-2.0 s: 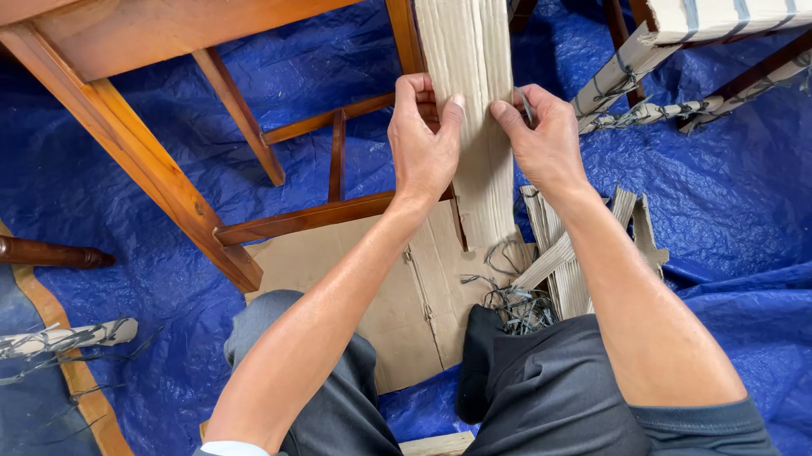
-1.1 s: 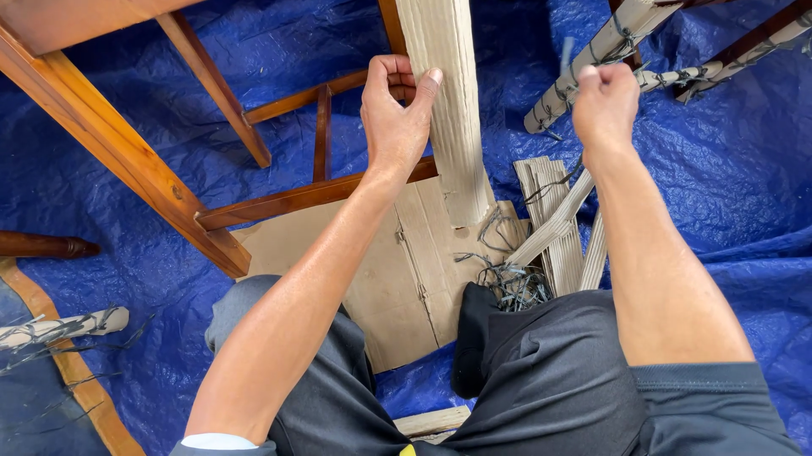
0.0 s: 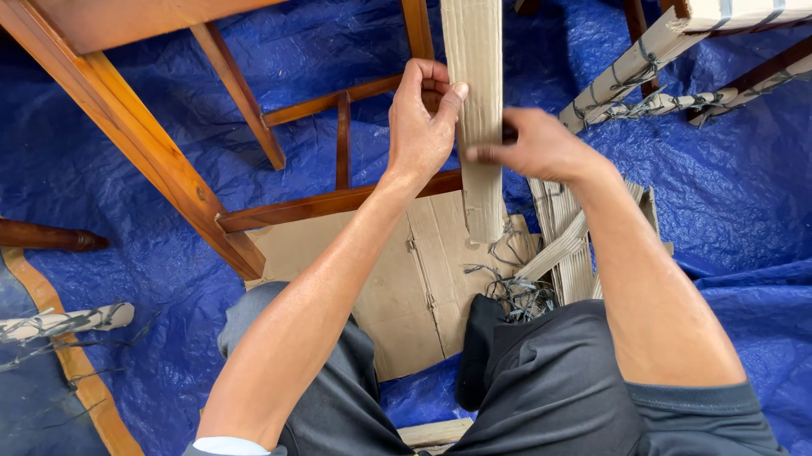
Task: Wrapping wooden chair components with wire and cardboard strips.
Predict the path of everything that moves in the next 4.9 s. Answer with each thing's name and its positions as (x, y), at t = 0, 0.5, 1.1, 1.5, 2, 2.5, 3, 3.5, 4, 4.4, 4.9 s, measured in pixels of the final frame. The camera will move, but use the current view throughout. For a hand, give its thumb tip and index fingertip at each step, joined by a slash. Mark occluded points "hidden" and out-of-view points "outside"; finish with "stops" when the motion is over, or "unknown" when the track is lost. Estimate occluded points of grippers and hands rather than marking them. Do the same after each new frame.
long corrugated cardboard strip: (480, 114) (475, 119) (482, 121) (471, 125) (476, 128) (479, 135) stops
grey wire tie: hidden hidden hidden hidden (499, 165) (472, 185) (472, 188) (465, 188) (468, 168) (471, 151) (462, 159)
left hand: (463, 85)/(446, 82) (439, 151)/(459, 118) (409, 155)/(421, 149) (434, 201)/(432, 200) (458, 211)/(453, 210) (458, 211)/(454, 212) (458, 217)/(450, 217) (467, 250)/(463, 250) (492, 189)/(486, 187) (468, 177)/(462, 143) (451, 202)/(446, 202)
right hand: (467, 159)/(483, 129) (462, 170)/(466, 148) (458, 177)/(506, 136) (458, 170)/(514, 139) (471, 164)/(500, 166) (486, 170)/(483, 165) (487, 165)/(491, 161) (474, 171)/(475, 166) (482, 179)/(472, 170) (470, 172)/(471, 168) (464, 173)/(470, 171)

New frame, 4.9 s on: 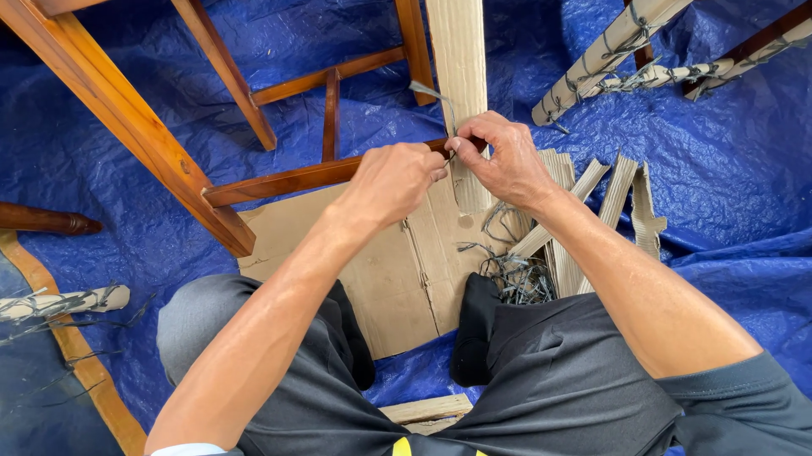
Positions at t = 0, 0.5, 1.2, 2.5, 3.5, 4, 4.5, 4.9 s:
grey wire tie: (452, 129) (447, 136) (460, 158) (459, 149) (468, 136) (460, 130) (447, 132) (452, 134)
left hand: (442, 174)/(437, 174) (444, 156)/(445, 142) (449, 141)/(445, 159) (449, 138)/(453, 145) (431, 116)/(430, 120) (423, 119)/(420, 121) (446, 136)/(445, 135) (445, 133)/(449, 121)
right hand: (454, 143)/(460, 142) (455, 156)/(458, 146) (468, 158)/(465, 150) (462, 153)/(461, 145) (489, 153)/(493, 149) (475, 129)/(471, 129) (461, 134)/(456, 128) (457, 134)/(465, 129)

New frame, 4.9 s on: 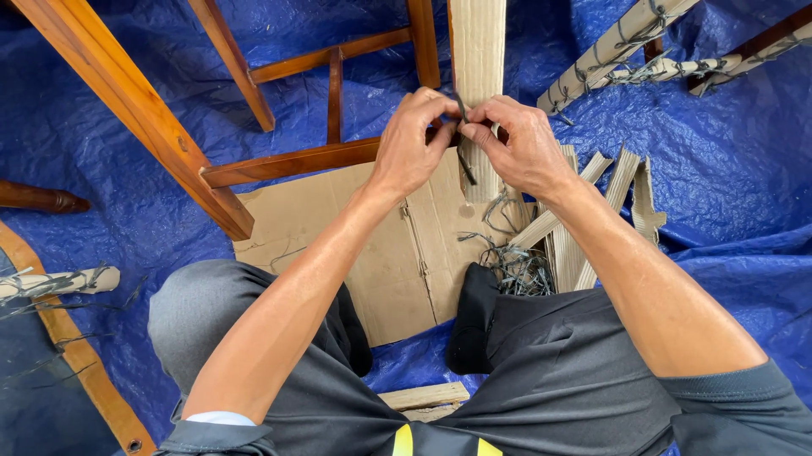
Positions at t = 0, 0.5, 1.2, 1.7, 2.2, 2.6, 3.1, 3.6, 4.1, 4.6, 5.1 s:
grey wire tie: (461, 127) (459, 138) (474, 128) (473, 132) (475, 118) stops
grey wire tie: hidden hidden hidden hidden hidden (505, 246) (513, 141) (483, 144) (450, 146) (449, 146) (457, 149)
left hand: (452, 126)/(456, 113) (462, 131)/(464, 121) (464, 127)/(470, 111) (438, 130)/(435, 127) (431, 121)/(427, 94) (421, 114)/(419, 93) (418, 102)/(417, 97) (431, 165)/(440, 135) (438, 149)/(435, 142) (429, 164)/(426, 171) (459, 190)/(455, 190)
right hand: (464, 127)/(472, 122) (473, 138)/(469, 127) (486, 129)/(483, 119) (489, 143)/(497, 140) (539, 141)/(543, 139) (511, 253)/(509, 245) (524, 148)/(516, 136) (489, 146)/(479, 134) (510, 147)/(506, 150) (515, 163)/(516, 159) (473, 160)/(470, 148)

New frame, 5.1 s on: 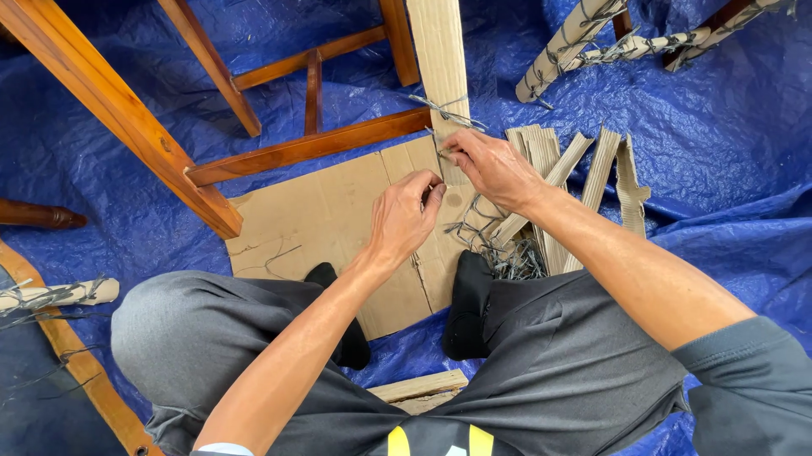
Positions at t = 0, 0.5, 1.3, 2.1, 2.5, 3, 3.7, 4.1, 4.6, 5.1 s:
grey wire tie: (436, 147) (449, 159) (442, 160) (457, 152) (446, 158) (440, 162) (440, 151) (446, 154) (439, 154) (444, 160)
left hand: (441, 187)/(437, 187) (441, 149)/(443, 153) (437, 153)/(441, 167) (418, 135)/(426, 142) (441, 159)/(438, 161) (446, 161)/(441, 152) (426, 158)/(424, 150) (431, 167)/(426, 168) (435, 156)/(428, 152) (434, 173)/(436, 169)
right hand: (453, 157)/(450, 145) (447, 164)/(449, 157) (451, 168)/(449, 161) (481, 166)/(490, 168) (455, 161)/(457, 156) (440, 166)/(446, 158) (453, 157)/(451, 150) (457, 148)/(453, 144) (445, 155)/(446, 153) (448, 154)/(448, 152)

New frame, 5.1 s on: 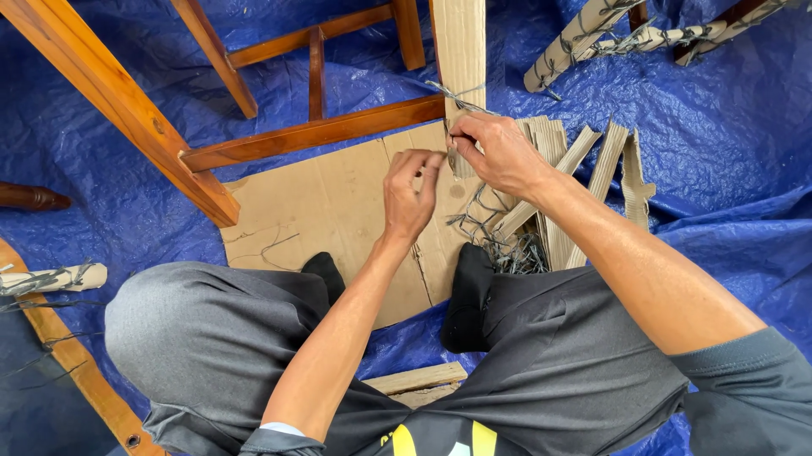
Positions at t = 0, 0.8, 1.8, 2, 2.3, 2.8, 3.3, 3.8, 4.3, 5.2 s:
grey wire tie: hidden hidden hidden hidden hidden (498, 234) (508, 171) (478, 132) (459, 144) (426, 164)
left hand: (439, 160)/(441, 156) (456, 147)/(450, 140) (452, 142)/(456, 149) (449, 139)/(456, 153) (439, 135)/(443, 145) (412, 188)/(416, 188) (410, 176)/(414, 173) (429, 143)/(438, 137) (439, 153)/(441, 148) (394, 154)/(399, 158)
right hand: (454, 141)/(454, 139) (464, 152)/(463, 138) (473, 151)/(467, 145) (472, 152)/(466, 146) (485, 153)/(492, 143) (506, 241)/(505, 240) (523, 169)/(526, 154) (483, 131)/(482, 126) (482, 131)/(469, 119) (514, 156)/(503, 154)

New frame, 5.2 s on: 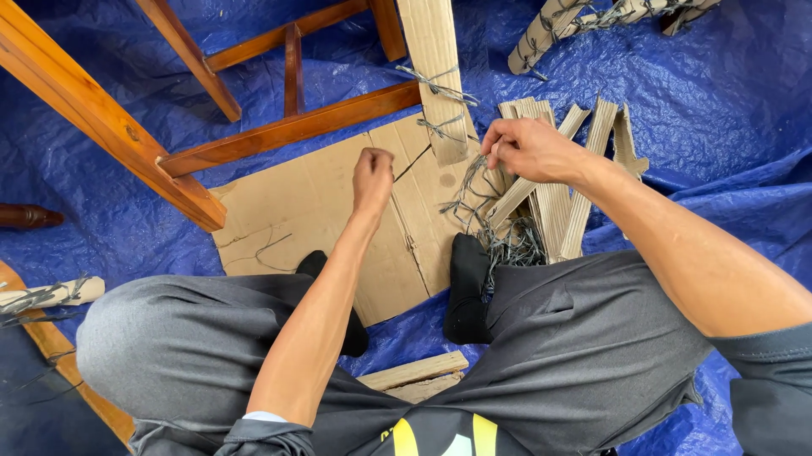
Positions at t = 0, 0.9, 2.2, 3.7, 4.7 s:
grey wire tie: (414, 161) (424, 156) (430, 156) (435, 147) (440, 155)
left hand: (381, 152)/(387, 156) (423, 176)/(418, 180) (427, 158)/(425, 168) (398, 134)/(398, 141) (433, 150)/(434, 157)
right hand: (502, 148)/(491, 147) (442, 159)/(443, 154) (450, 166)/(450, 161) (460, 152)/(462, 153) (431, 172)/(431, 180)

